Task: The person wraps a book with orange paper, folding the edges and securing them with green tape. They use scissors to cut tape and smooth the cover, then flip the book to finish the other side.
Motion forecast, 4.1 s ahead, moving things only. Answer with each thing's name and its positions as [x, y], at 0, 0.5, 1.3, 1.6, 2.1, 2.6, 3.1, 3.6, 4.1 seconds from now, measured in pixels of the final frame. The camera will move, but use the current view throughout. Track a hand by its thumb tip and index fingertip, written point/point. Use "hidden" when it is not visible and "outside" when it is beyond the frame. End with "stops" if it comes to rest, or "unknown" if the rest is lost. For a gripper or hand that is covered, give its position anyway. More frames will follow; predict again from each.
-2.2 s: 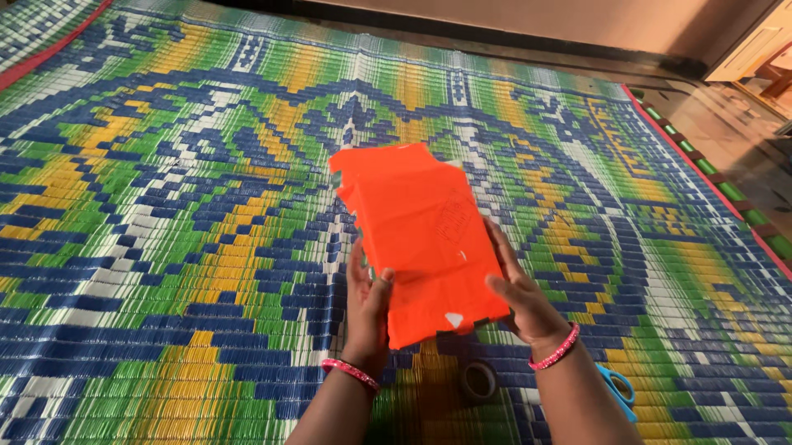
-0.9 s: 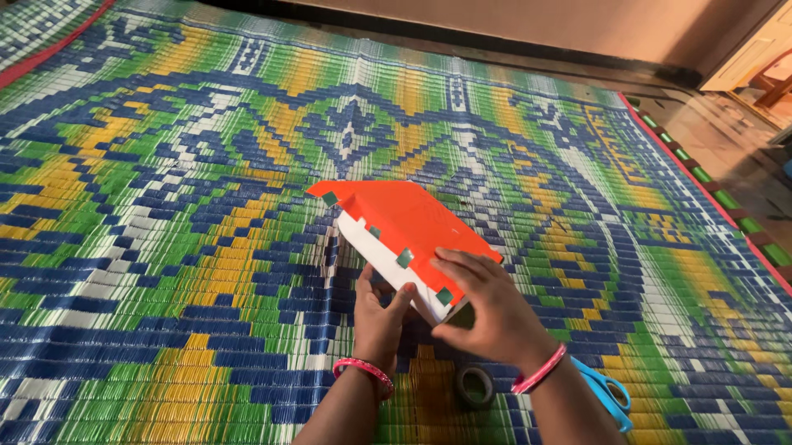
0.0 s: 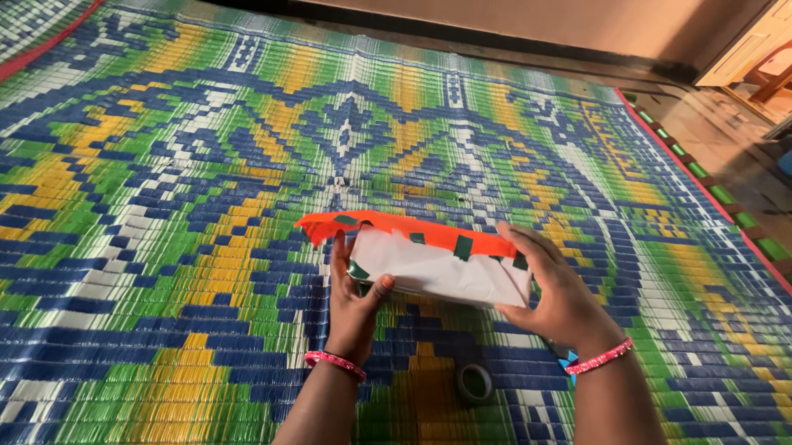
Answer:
box wrapped in orange paper: [433, 260] [435, 258] [449, 279] [456, 255] [470, 259] [488, 280] [493, 283] [499, 287] [490, 270]
left hand: [388, 279]/[340, 237] [412, 292]/[367, 245] [442, 319]/[399, 249] [448, 319]/[379, 245] [433, 311]/[390, 229] [471, 344]/[408, 250] [475, 347]/[430, 259] [484, 370]/[457, 265] [473, 330]/[442, 257]
right hand: [497, 309]/[501, 235] [509, 280]/[495, 243] [448, 319]/[462, 240] [479, 299]/[514, 230] [494, 294]/[517, 236] [502, 304]/[515, 238] [527, 308]/[542, 231] [530, 327]/[556, 250] [520, 315]/[537, 269]

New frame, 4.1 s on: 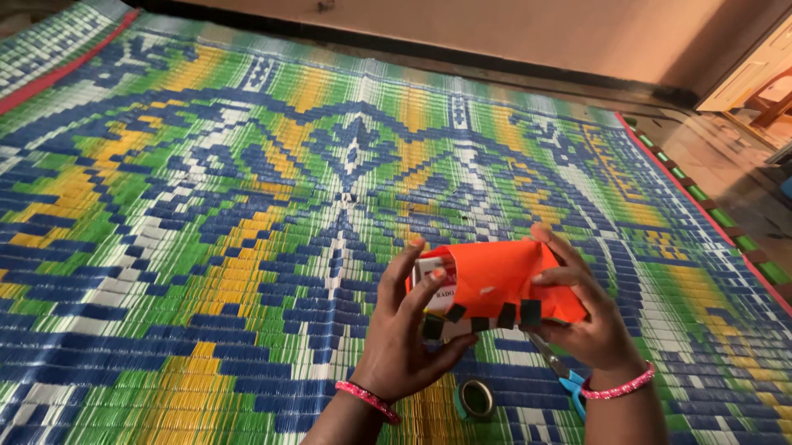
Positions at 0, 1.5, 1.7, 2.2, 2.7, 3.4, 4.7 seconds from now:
box wrapped in orange paper: [489, 284] [412, 263] [405, 261] [399, 261] [405, 260] [399, 266] [403, 274]
left hand: [473, 342]/[443, 271] [429, 336]/[437, 322] [429, 337]/[436, 327] [415, 344]/[410, 280] [406, 337]/[391, 288] [397, 312]/[372, 266] [407, 312]/[392, 274]
right hand: [518, 329]/[533, 284] [502, 317]/[487, 267] [501, 320]/[473, 277] [452, 320]/[442, 286] [439, 319]/[443, 302] [460, 300]/[449, 288] [453, 327]/[452, 284]

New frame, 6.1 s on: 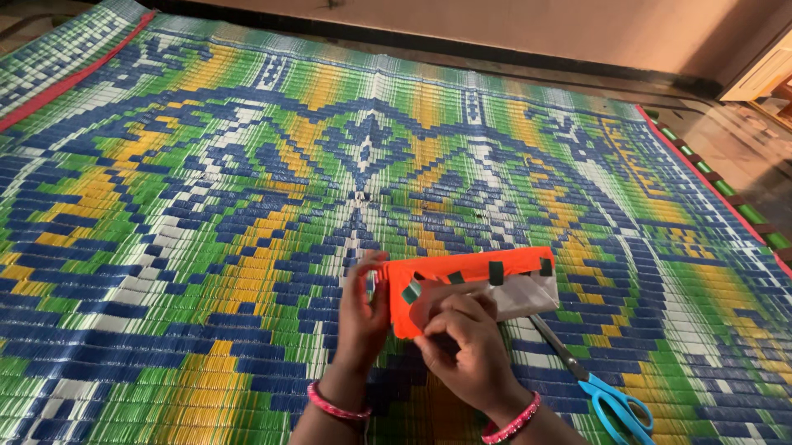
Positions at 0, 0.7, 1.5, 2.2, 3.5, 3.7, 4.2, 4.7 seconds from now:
box wrapped in orange paper: [468, 284] [480, 277] [471, 277] [471, 267] [476, 264] [467, 266] [472, 272] [461, 277]
left hand: [387, 282]/[382, 262] [419, 291]/[405, 295] [417, 300]/[423, 280] [417, 295]/[408, 270] [403, 292]/[405, 261] [406, 294]/[404, 260] [443, 328]/[431, 273] [393, 288]/[346, 241]
right hand: [421, 345]/[434, 340] [445, 329]/[443, 305] [433, 323]/[448, 253] [431, 323]/[420, 271] [426, 330]/[422, 276] [447, 302]/[452, 263] [438, 335]/[436, 281] [457, 315]/[485, 282]

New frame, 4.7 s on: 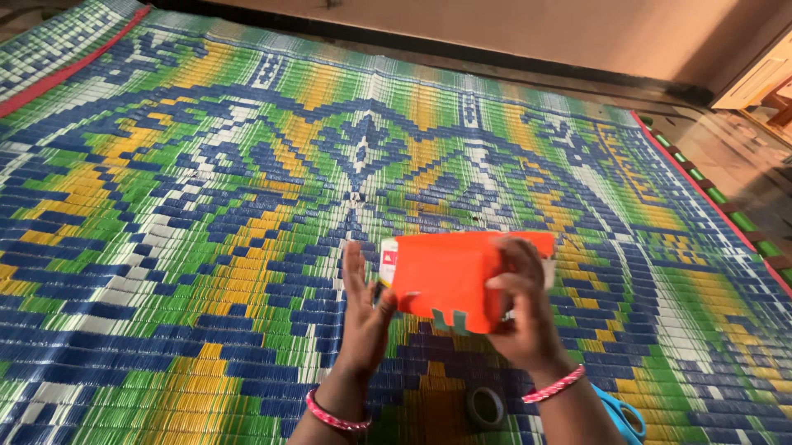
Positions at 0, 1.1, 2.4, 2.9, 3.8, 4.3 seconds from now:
box wrapped in orange paper: [464, 278] [468, 271] [447, 293] [466, 276] [462, 262] [461, 258]
left hand: [396, 288]/[349, 241] [444, 297]/[422, 279] [453, 326]/[436, 255] [422, 301]/[413, 259] [387, 316]/[400, 268] [391, 308]/[400, 262]
right hand: [459, 316]/[488, 284] [503, 293]/[537, 240] [432, 331]/[439, 290] [428, 323]/[422, 314] [542, 308]/[546, 284] [457, 303]/[476, 275]

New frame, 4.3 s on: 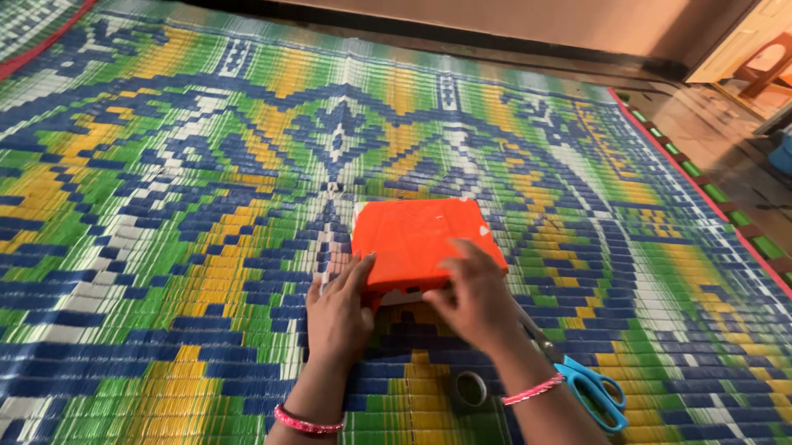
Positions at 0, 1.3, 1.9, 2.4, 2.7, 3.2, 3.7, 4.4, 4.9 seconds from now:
roll of green tape: [468, 391] [459, 385] [434, 295] [454, 296] [453, 312] [416, 290] [425, 293] [446, 320] [439, 333]
left hand: [363, 301]/[369, 254] [469, 403]/[475, 368] [440, 320]/[424, 271] [444, 332]/[434, 269] [450, 342]/[450, 281] [432, 308]/[405, 282] [442, 310]/[421, 294] [444, 344]/[439, 303] [427, 357]/[468, 313]
right hand: [428, 292]/[445, 262] [505, 274]/[504, 250] [473, 285]/[467, 280] [480, 280]/[463, 263] [463, 287]/[457, 286] [444, 302]/[452, 291] [449, 297]/[457, 289] [480, 282]/[487, 277] [488, 290]/[482, 273]

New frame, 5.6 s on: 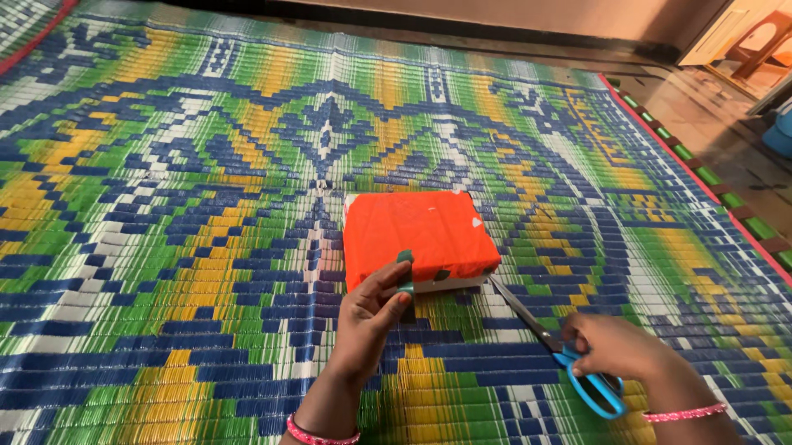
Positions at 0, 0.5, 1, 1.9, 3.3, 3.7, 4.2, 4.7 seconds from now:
roll of green tape: [403, 298] [412, 304] [421, 313] [434, 341] [388, 412] stops
blue-handled scissors: [562, 354] [614, 305] [571, 342] [559, 348] [484, 368] stops
cut piece of green tape: hidden hidden hidden [447, 301] [455, 325] [449, 315] [495, 257] [525, 235]
left hand: [407, 297]/[405, 265] [420, 306]/[415, 269] [425, 314]/[428, 274] [443, 337]/[453, 302] [420, 341]/[442, 327] [406, 333]/[435, 319] [331, 268]/[334, 260] [384, 312]/[353, 256]
right hand: [576, 377]/[569, 342] [609, 324]/[610, 316] [585, 356]/[560, 329] [571, 358]/[555, 345] [461, 336]/[448, 309] [445, 323]/[450, 302] [490, 296]/[492, 286] [491, 282]/[519, 240]

